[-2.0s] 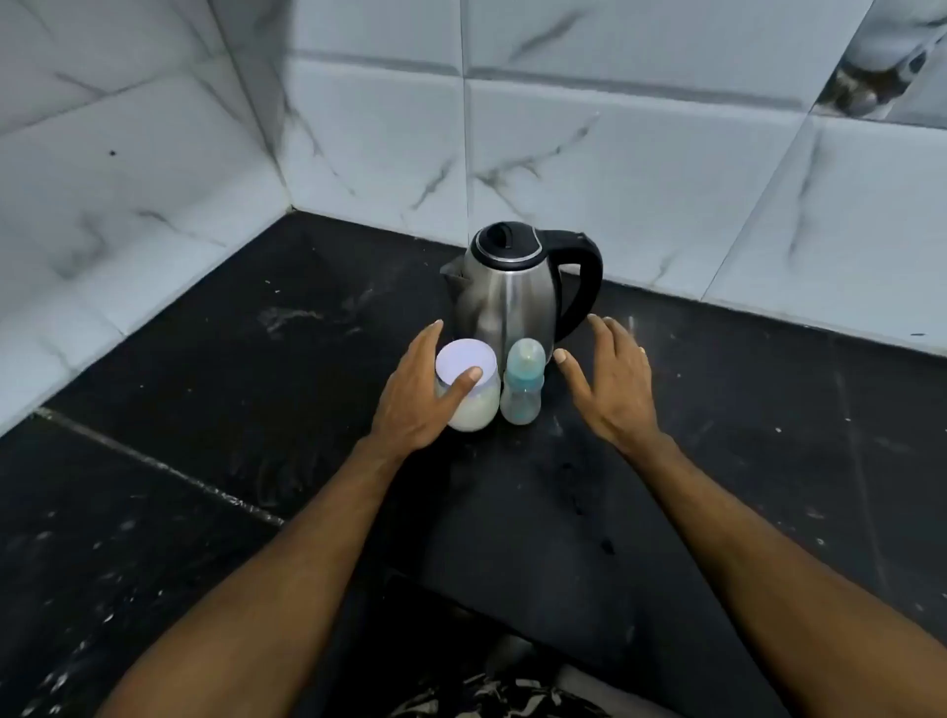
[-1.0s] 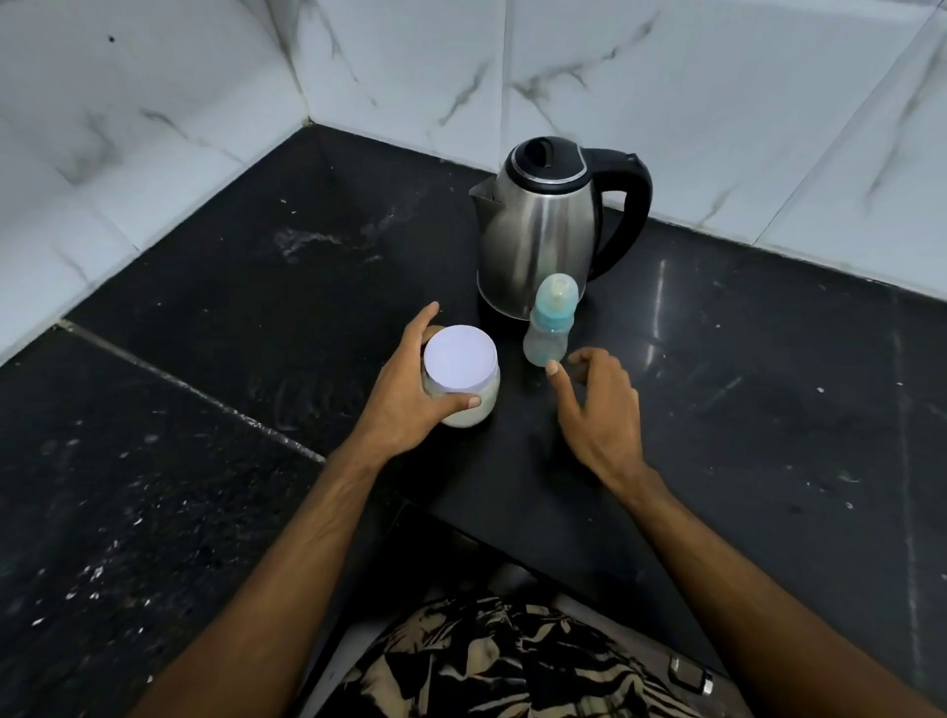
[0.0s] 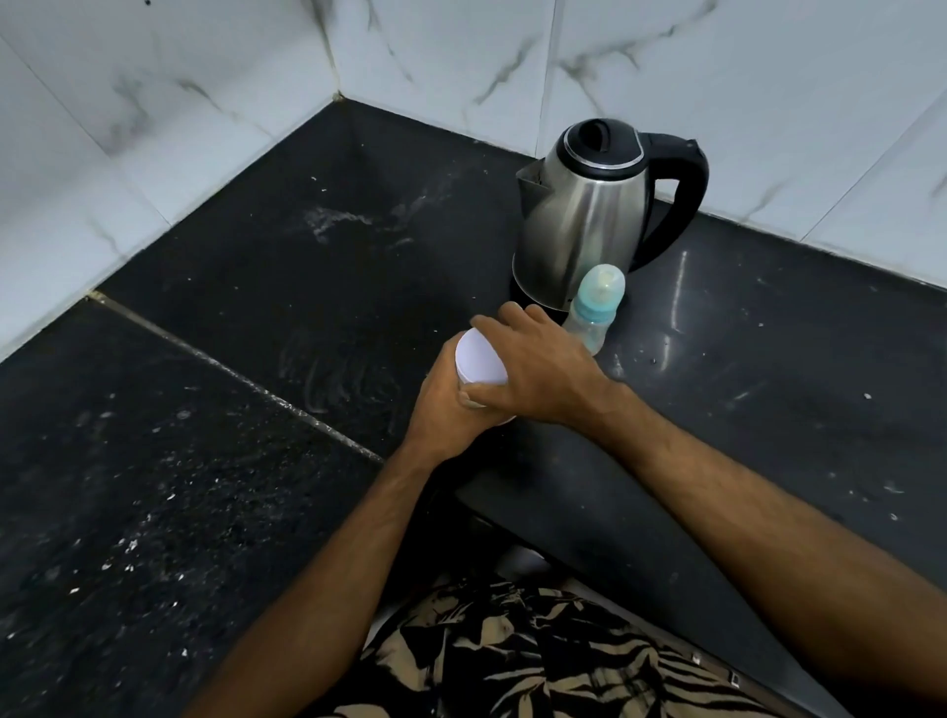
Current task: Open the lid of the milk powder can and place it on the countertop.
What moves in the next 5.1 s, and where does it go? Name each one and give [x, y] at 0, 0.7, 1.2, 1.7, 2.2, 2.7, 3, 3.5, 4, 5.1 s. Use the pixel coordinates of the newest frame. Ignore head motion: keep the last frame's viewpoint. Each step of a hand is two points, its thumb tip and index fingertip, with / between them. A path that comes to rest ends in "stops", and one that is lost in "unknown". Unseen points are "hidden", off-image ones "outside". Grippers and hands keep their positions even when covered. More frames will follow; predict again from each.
left hand: [522, 406]/[478, 330] [517, 409]/[483, 341] [513, 435]/[494, 379] [474, 421]/[469, 380] [491, 417]/[468, 358] [466, 400]/[445, 387] [525, 413]/[488, 332] [499, 422]/[464, 384] [515, 411]/[484, 336] [519, 413]/[491, 341]
right hand: [462, 386]/[470, 309] [494, 402]/[450, 321] [487, 399]/[452, 336] [485, 399]/[454, 332] [468, 391]/[459, 322] [475, 401]/[451, 323] [469, 393]/[468, 312] [471, 393]/[461, 317] [472, 410]/[448, 319] [471, 400]/[458, 329]

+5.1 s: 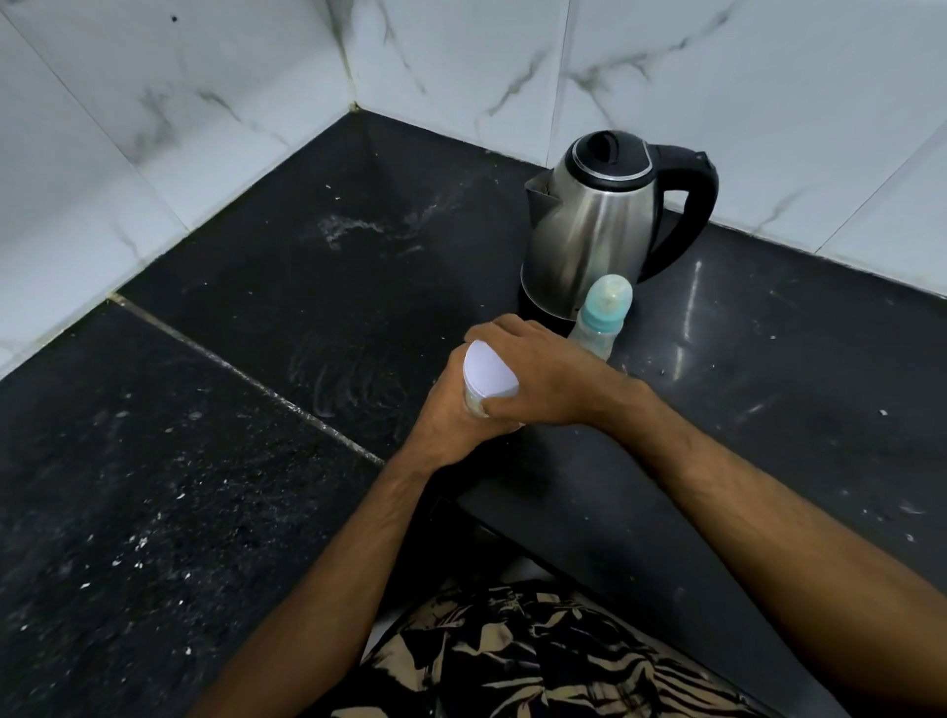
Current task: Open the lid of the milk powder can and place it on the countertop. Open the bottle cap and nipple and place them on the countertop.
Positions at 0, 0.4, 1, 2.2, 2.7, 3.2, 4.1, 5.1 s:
clear milk powder jar: [476, 403] [481, 402] [496, 387] stops
lilac jar lid: [490, 370] [497, 369] [540, 339] [549, 476] [554, 484] stops
baby bottle: [593, 338] [593, 338] [593, 338] [593, 338] [593, 338] [600, 344] [635, 389] [633, 392]
clear bottle cap: [610, 293] [610, 293] [610, 293] [610, 293] [610, 293] [612, 296] [668, 351] [803, 344]
bottle nipple with teal ring: [602, 315] [602, 315] [602, 315] [602, 315] [602, 315] [604, 319] [637, 375] [635, 369]
left hand: [524, 422]/[497, 349] [511, 420]/[490, 366] [524, 420]/[494, 342] [522, 423]/[491, 347] [537, 382]/[498, 304] [586, 324]/[558, 253] [668, 408]/[642, 361] [663, 410]/[641, 361]
right hand: [476, 407]/[464, 336] [489, 409]/[466, 344] [516, 366]/[531, 295] [543, 520]/[555, 458] [572, 436]/[595, 393] [590, 323]/[618, 266] [632, 380]/[646, 326] [756, 355]/[790, 326]

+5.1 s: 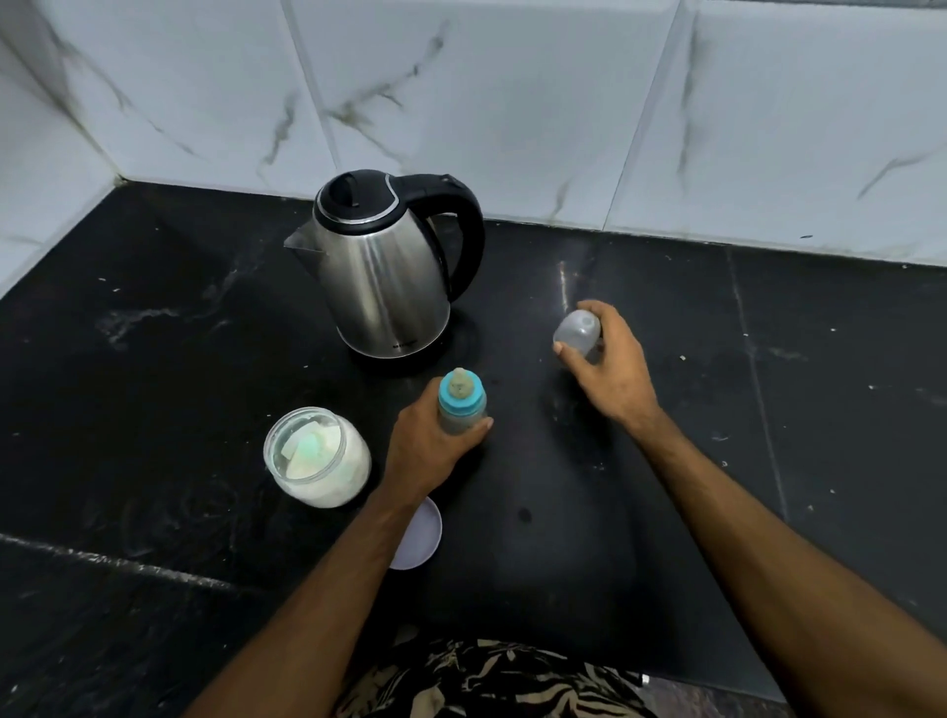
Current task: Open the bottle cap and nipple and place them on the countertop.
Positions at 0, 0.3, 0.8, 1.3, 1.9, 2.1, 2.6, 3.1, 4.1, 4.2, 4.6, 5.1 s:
clear bottle cap: [577, 333] [601, 360] stops
left hand: [493, 425]/[464, 382] [491, 424]/[461, 381] [490, 426]/[460, 382] [475, 416]/[460, 380] [486, 424]/[468, 382] stops
right hand: [558, 347]/[579, 311] [582, 371]/[606, 340] [538, 363]/[572, 323] [436, 406]/[455, 373] [437, 417]/[465, 349] [448, 414]/[464, 350] [454, 416]/[463, 345] [448, 425]/[464, 346] [440, 408]/[466, 345] [445, 413]/[461, 347] [445, 412]/[459, 345] [434, 416]/[460, 345]

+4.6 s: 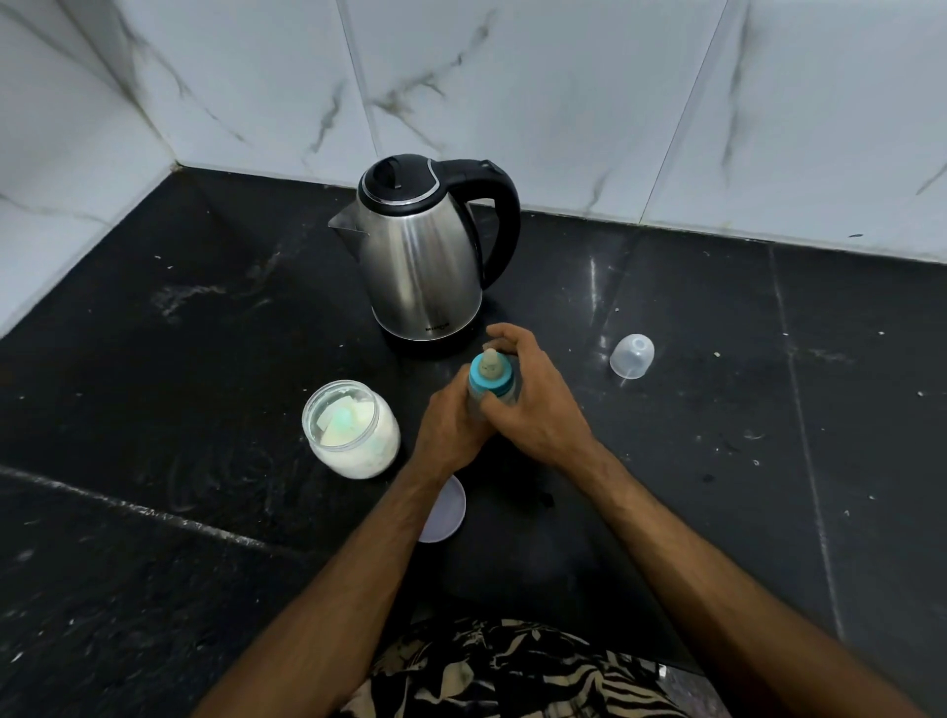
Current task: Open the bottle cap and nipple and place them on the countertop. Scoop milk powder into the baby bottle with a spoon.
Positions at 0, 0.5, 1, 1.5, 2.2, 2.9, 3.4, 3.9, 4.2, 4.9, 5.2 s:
bottle nipple with teal ring: [491, 370] [492, 369] [492, 366] [497, 357] [615, 374] [632, 396] stops
left hand: [508, 406]/[492, 369] [511, 405]/[494, 365] [511, 409]/[493, 363] [518, 405]/[495, 361] [517, 411]/[495, 372] [515, 411]/[492, 374] [522, 410]/[492, 370] [501, 435]/[463, 379] [461, 459]/[431, 408] [359, 459]/[304, 438] [379, 464]/[326, 395]
right hand: [475, 392]/[491, 328] [464, 395]/[492, 328] [473, 390]/[493, 327] [476, 381]/[502, 323] [596, 394]/[609, 342] [620, 420]/[624, 353] [621, 428]/[627, 361] [602, 401]/[624, 358] [518, 416]/[533, 403] [392, 419]/[396, 403] [358, 417]/[347, 409]

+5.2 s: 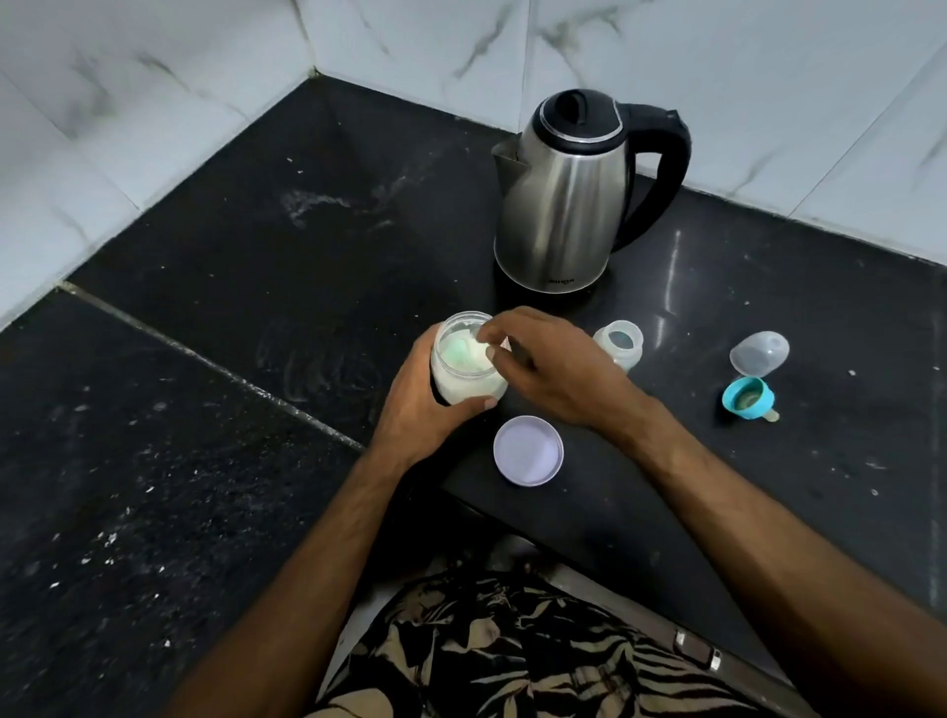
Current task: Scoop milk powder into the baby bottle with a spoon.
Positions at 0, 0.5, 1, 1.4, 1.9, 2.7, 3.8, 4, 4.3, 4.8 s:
clear milk powder jar: [468, 364] [464, 373] [463, 374] [459, 375] [462, 373] [469, 366] [472, 369] [472, 366] [473, 366] [505, 367]
mint green measuring spoon: [459, 354] [459, 354] [464, 361] [458, 364] [454, 365] [462, 352] [475, 350] [477, 346] [492, 338] [566, 294]
left hand: [496, 400]/[460, 322] [498, 411]/[451, 332] [489, 409]/[457, 334] [491, 408]/[455, 338] [495, 409]/[451, 334] [494, 403]/[452, 327] [495, 406]/[448, 331] [495, 404]/[452, 329] [504, 403]/[429, 319] [553, 359]/[502, 269]
right hand: [492, 349]/[481, 339] [495, 393]/[496, 396] [481, 344]/[467, 322] [466, 351]/[468, 330] [468, 353]/[466, 349] [492, 342]/[495, 341] [513, 340]/[520, 338] [514, 337]/[522, 333] [537, 327]/[539, 325] [621, 284]/[619, 281]

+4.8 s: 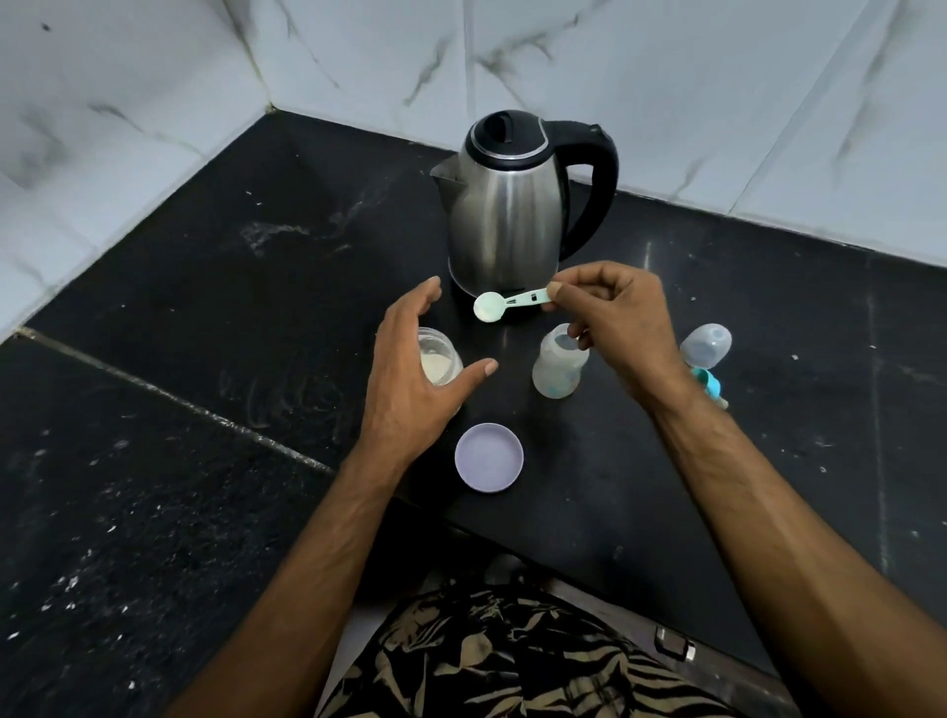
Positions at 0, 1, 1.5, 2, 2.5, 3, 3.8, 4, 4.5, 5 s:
mint green measuring spoon: [509, 302] [597, 328] [574, 341] [575, 340] [571, 341] [568, 346] [578, 324] [521, 329] [418, 353] [412, 366]
left hand: [494, 364]/[438, 283] [583, 375]/[555, 332] [586, 376]/[556, 334] [584, 375]/[560, 334] [584, 375]/[561, 333] [586, 373]/[561, 334] [548, 398]/[522, 350] [532, 425]/[511, 379] [511, 432]/[491, 400] [503, 432]/[477, 400]
right hand: [555, 289]/[553, 286] [642, 313]/[643, 311] [603, 365]/[591, 346] [592, 339]/[585, 327] [582, 346]/[575, 333] [580, 346]/[574, 332] [614, 306]/[619, 293] [556, 309]/[559, 296] [437, 330]/[435, 318] [421, 348]/[419, 343]

